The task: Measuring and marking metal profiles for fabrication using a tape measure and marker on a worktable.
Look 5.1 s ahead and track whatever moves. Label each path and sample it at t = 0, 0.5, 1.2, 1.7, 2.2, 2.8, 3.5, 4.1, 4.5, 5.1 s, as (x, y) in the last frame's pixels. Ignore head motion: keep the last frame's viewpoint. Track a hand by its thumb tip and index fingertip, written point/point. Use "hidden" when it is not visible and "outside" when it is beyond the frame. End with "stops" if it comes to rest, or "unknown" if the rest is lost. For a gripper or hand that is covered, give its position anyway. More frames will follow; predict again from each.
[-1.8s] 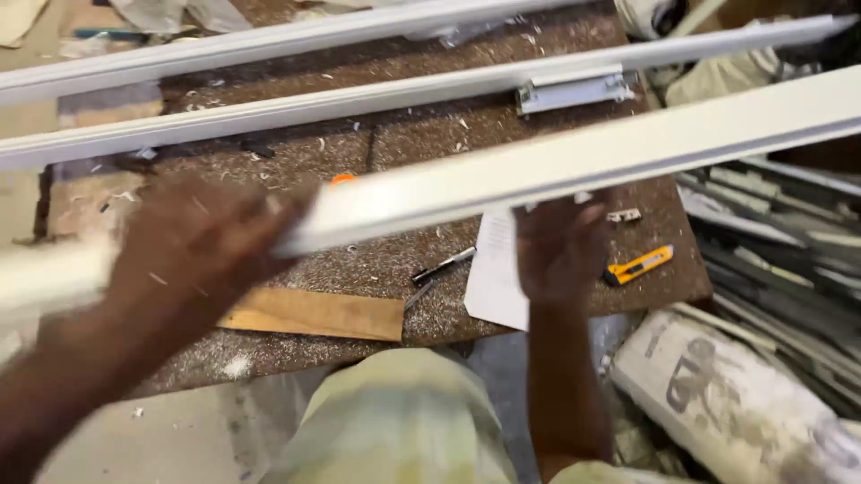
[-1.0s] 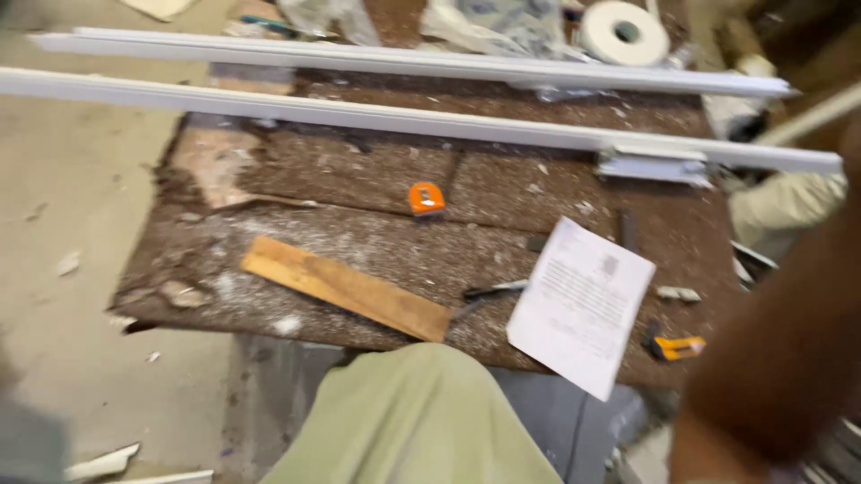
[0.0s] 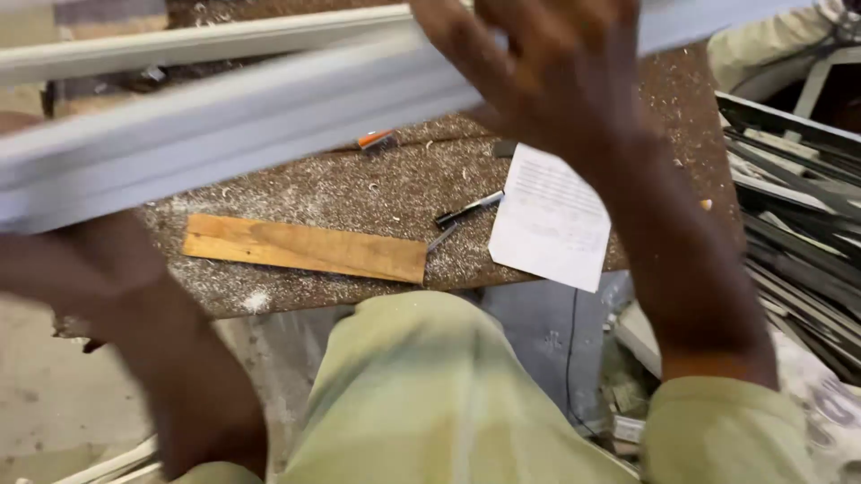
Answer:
long white profile: hidden (466, 176) (465, 169) (477, 176) (480, 177) (490, 169) (463, 134) (427, 139) (417, 139) (393, 134)
black and silver marker: (470, 208) (470, 208) (470, 208) (470, 208) (470, 208) (470, 208) (470, 208) (463, 217) (517, 210) (484, 242)

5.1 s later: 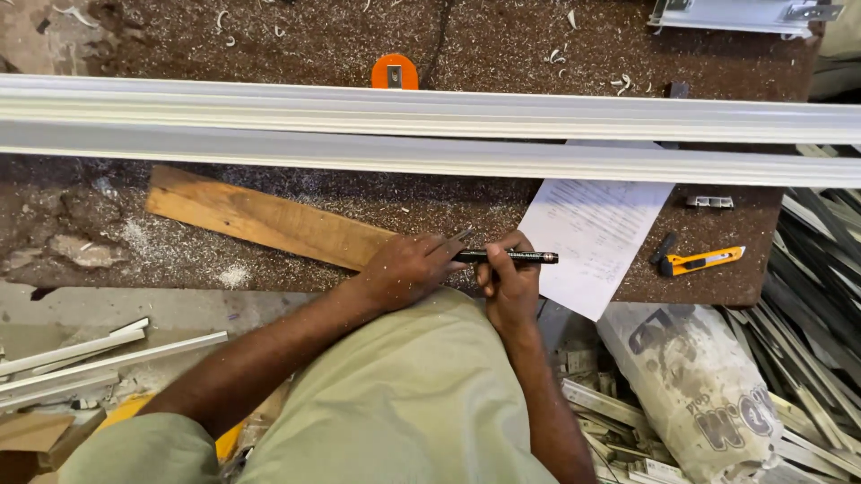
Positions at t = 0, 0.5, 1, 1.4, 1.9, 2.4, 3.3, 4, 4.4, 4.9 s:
long white profile: (451, 157) (440, 162) (430, 175) (423, 173) (418, 172) stops
black and silver marker: (506, 257) (582, 251) (498, 211) (495, 202) (494, 201) (494, 201) (498, 200) (495, 200) (506, 195) (517, 197)
left hand: (462, 271)/(459, 245) (430, 230)/(416, 219) (429, 238)/(415, 224) (431, 238)/(417, 220) stops
right hand: (492, 247)/(500, 253) (574, 239)/(575, 228) (476, 200)/(480, 190) (472, 192)/(478, 185) (472, 191)/(478, 184) (472, 192)/(479, 185) (480, 196)/(484, 189) (477, 194)/(481, 188) (485, 189)/(492, 184) (496, 191)/(502, 185)

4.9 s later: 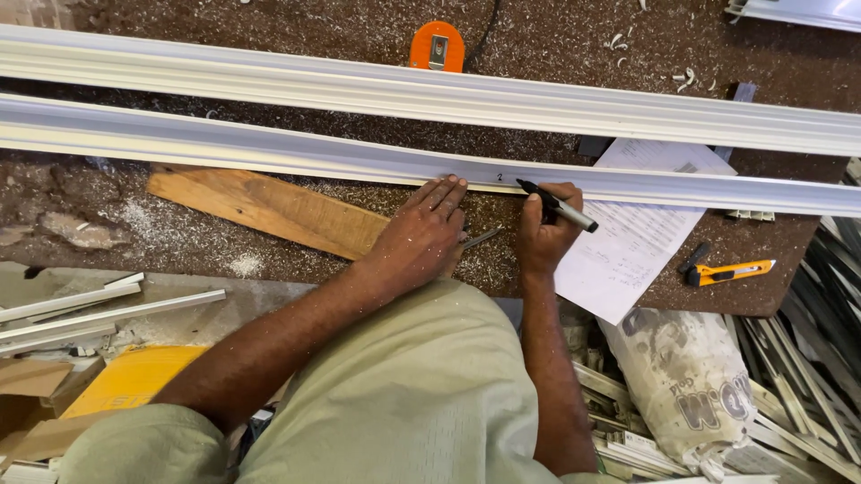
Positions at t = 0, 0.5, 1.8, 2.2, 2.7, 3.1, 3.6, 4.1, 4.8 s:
long white profile: (451, 98) (451, 98) (451, 98) (451, 98) (445, 123) (442, 125) (446, 125) stops
black and silver marker: (557, 204) (554, 202) (541, 199) (546, 204) (570, 197) (540, 164) (539, 158) stops
left hand: (462, 239)/(450, 218) (461, 240)/(449, 218) (459, 242)/(451, 214) (473, 187)/(467, 140) (461, 161)/(456, 126) stops
right hand: (534, 195)/(542, 190) (533, 194)/(540, 189) (523, 193)/(532, 188) (523, 199)/(534, 192) (544, 188)/(556, 184) (519, 153)/(527, 145) (524, 153)/(527, 145) stops

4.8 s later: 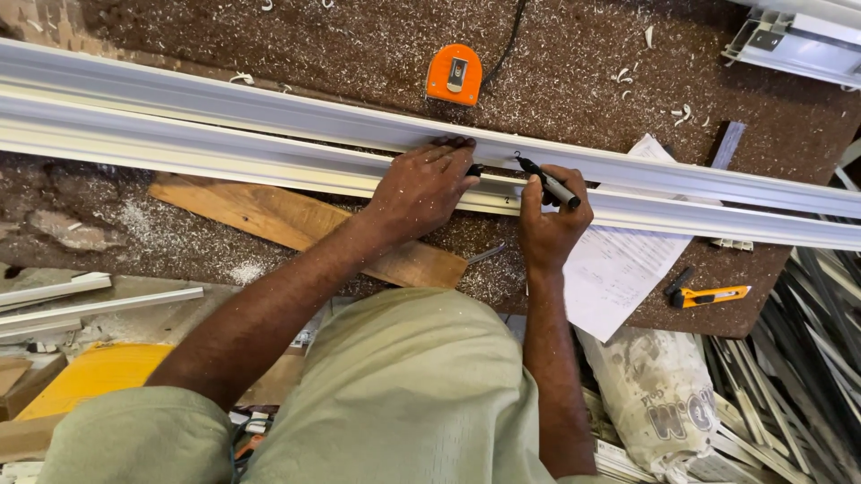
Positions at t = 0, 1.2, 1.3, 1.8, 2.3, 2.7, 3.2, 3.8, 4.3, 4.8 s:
black and silver marker: (549, 181) (546, 183) (541, 183) (537, 179) (546, 178) (557, 223) (556, 219) (545, 215) (553, 214) (554, 214)
right hand: (535, 178)/(539, 173) (531, 181)/(538, 171) (526, 181)/(533, 169) (520, 177)/(528, 164) (531, 178)/(537, 167) (542, 225)/(545, 220) (543, 219)/(547, 212) (534, 214)/(538, 208) (541, 212)/(546, 207) (542, 211)/(546, 207)

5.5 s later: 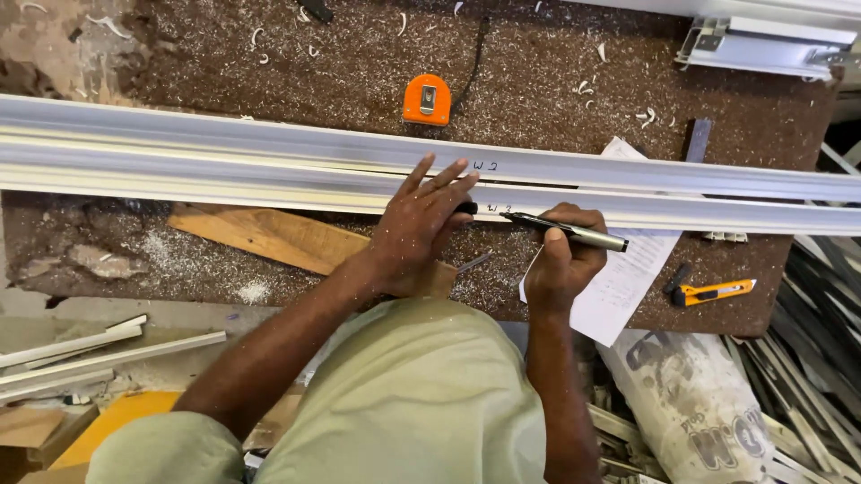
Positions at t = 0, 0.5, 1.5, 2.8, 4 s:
long white profile: (451, 200) (451, 200) (525, 209) (453, 207) (439, 202)
black and silver marker: (566, 230) (522, 253) (504, 272) (498, 266) (498, 266)
left hand: (468, 216)/(476, 181) (465, 264)/(473, 236) (464, 191)/(459, 186) (452, 201)/(461, 190) (444, 199)/(453, 187)
right hand: (552, 229)/(558, 220) (503, 257)/(508, 250) (506, 254)/(495, 277) (484, 195)/(492, 191) (484, 193)/(497, 187)

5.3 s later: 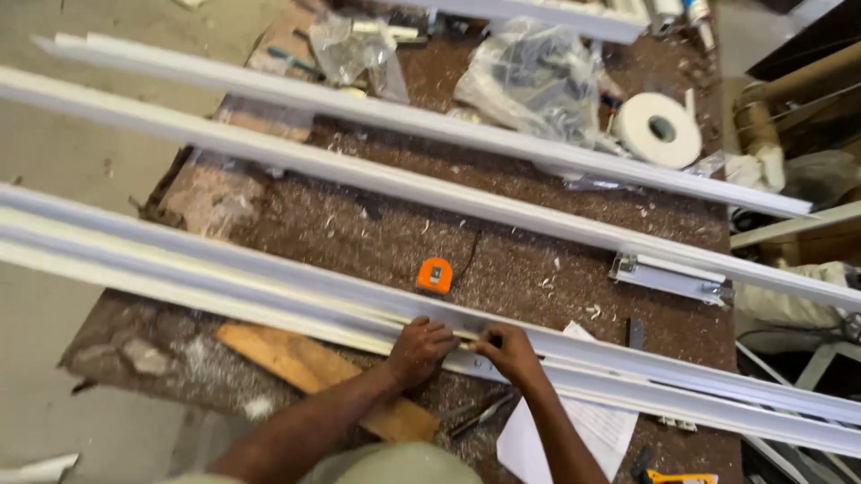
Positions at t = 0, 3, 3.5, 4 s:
long white profile: (437, 320) (313, 285) (240, 235) (243, 201)
left hand: (446, 351)/(455, 344) (339, 312)/(347, 268) outside (209, 213)/(217, 169)

